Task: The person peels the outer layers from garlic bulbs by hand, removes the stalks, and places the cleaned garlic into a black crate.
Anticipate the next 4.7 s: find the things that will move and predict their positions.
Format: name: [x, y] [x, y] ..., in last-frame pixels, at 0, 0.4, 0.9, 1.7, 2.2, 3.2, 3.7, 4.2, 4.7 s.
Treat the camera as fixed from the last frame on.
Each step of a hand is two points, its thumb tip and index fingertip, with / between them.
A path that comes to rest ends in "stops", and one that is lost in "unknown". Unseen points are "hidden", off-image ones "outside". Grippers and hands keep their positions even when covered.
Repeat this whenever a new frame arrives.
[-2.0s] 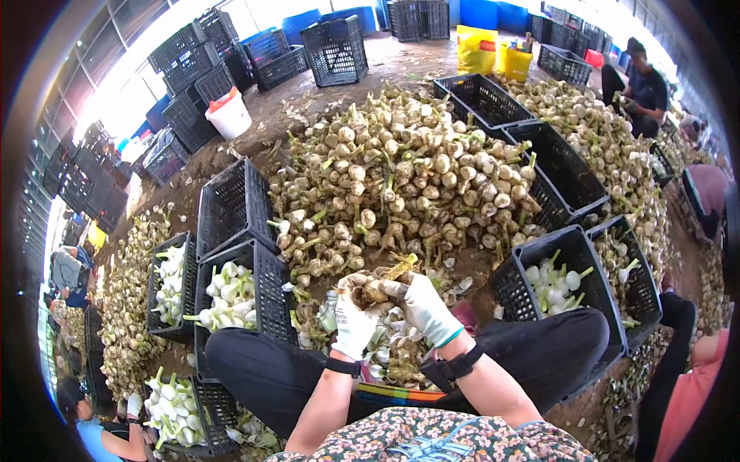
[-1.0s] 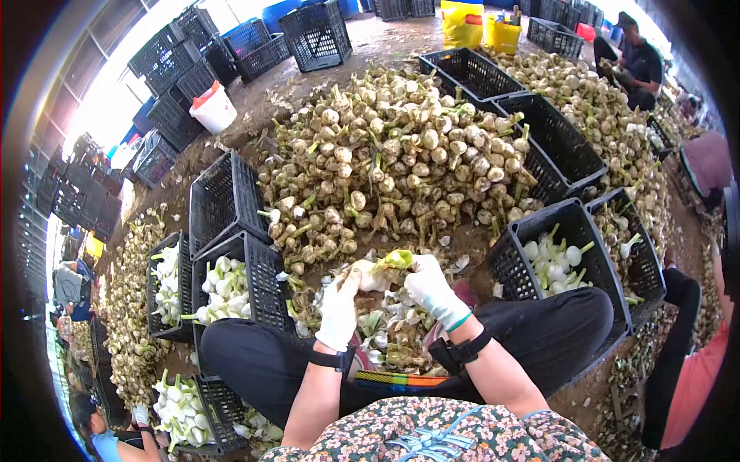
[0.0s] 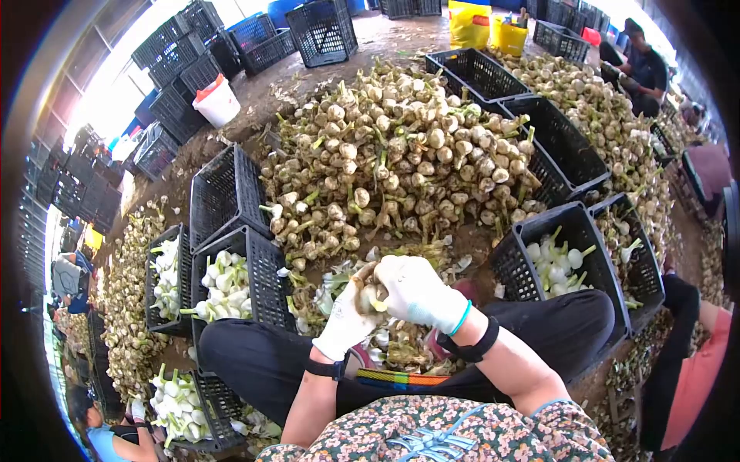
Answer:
garlic bulb with stalk: [370, 296] [358, 270] [360, 262] hidden hidden hidden hidden hidden hidden
garlic bulb with stalk: hidden hidden hidden hidden [378, 243] [367, 264] [375, 267] [363, 274] [366, 277]
left hand: [376, 293]/[376, 264] [348, 270]/[347, 263] [347, 264]/[348, 253] [223, 283]/[235, 266] [341, 258]/[348, 256] [369, 272]/[361, 248] [364, 266]/[370, 255] [375, 288]/[361, 253] [374, 287]/[362, 256]
right hand: [384, 289]/[383, 281] [382, 273]/[383, 266] [374, 268]/[373, 257] [407, 230]/[405, 215] [380, 250]/[381, 233] [388, 264]/[381, 252] [392, 264]/[387, 263] [396, 270]/[395, 247] [388, 273]/[388, 265]

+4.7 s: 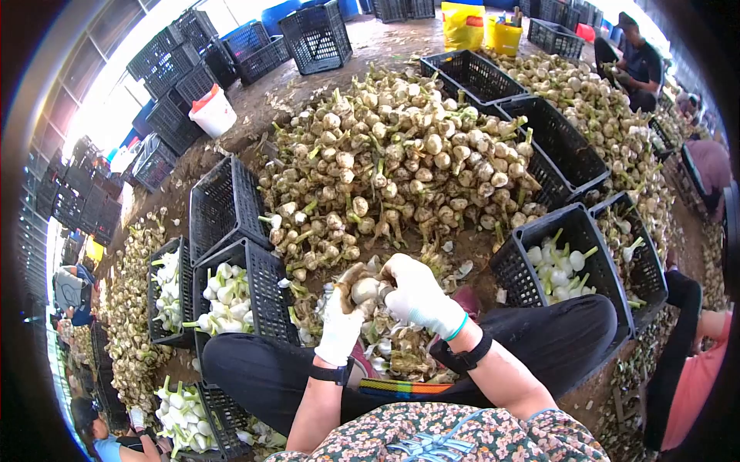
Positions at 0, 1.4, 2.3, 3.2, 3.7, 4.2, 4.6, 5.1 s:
garlic bulb with stalk: hidden hidden hidden [382, 268] [375, 274] [375, 274] [373, 285] [372, 298]
left hand: [374, 300]/[361, 269] [272, 267]/[281, 260] [376, 267]/[369, 257] [392, 278]/[378, 249] [366, 281]/[357, 258] [382, 281]/[376, 269] [372, 298]/[376, 274] [392, 312]/[375, 267]
right hand: [388, 286]/[387, 278] [426, 253]/[428, 249] [440, 217]/[438, 208] [388, 252]/[387, 251] [403, 274]/[399, 259] [401, 277]/[395, 262] [426, 260]/[423, 252] [393, 290]/[388, 282]

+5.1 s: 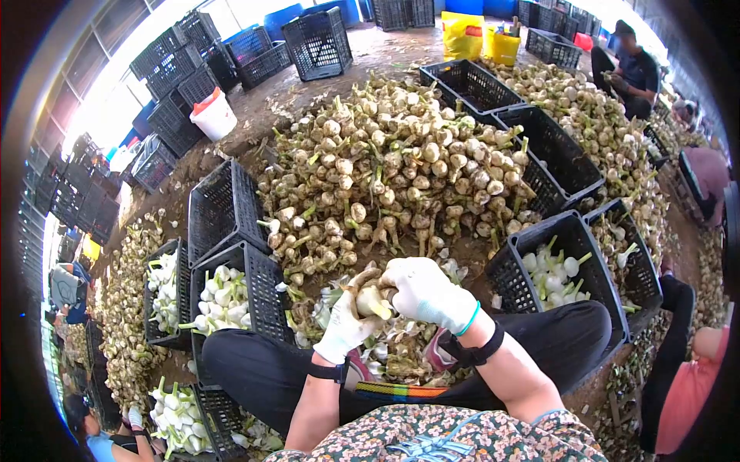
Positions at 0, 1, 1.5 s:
garlic bulb with stalk: [370, 300] [353, 274] [548, 237]
left hand: [390, 314]/[373, 270] [332, 268]/[351, 257] [413, 231]/[412, 225]
right hand: [391, 292]/[386, 284] [416, 290]/[420, 286] [438, 247]/[432, 236]

